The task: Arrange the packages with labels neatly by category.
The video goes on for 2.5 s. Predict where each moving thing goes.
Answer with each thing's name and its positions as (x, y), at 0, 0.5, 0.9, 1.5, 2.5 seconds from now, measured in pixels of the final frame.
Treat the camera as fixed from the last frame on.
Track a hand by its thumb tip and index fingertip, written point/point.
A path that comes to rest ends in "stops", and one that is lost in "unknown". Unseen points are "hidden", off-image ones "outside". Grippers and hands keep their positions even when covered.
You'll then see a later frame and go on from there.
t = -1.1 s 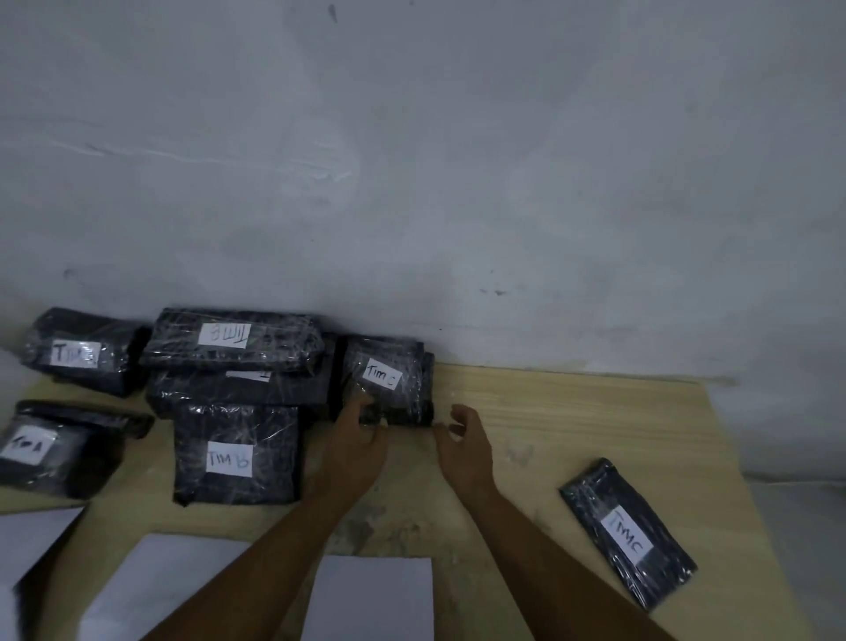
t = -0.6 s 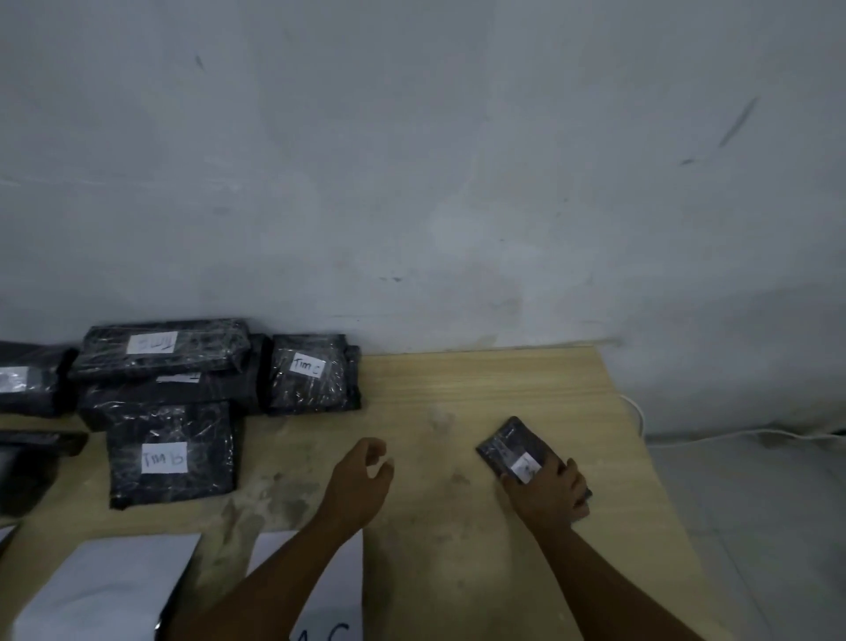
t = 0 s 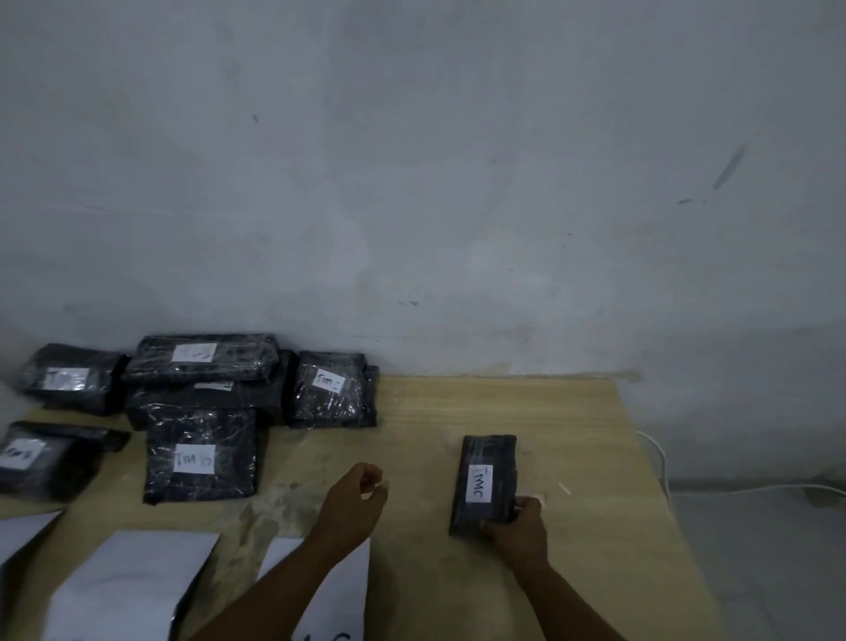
flat black package labeled TIM C: (484, 485) (348, 402) (323, 385) (356, 389) (342, 461)
squarish black package labeled Tim C: (329, 386) (329, 386) (329, 386) (353, 368) (350, 388)
left hand: (384, 485)/(383, 476) (301, 420)/(295, 405) (319, 412)/(305, 394) (343, 420)/(335, 393) (316, 512)/(311, 490)
right hand: (475, 527)/(508, 509) (385, 400)/(396, 395) (350, 384)/(353, 384) (378, 386)/(383, 392) (395, 488)/(401, 497)

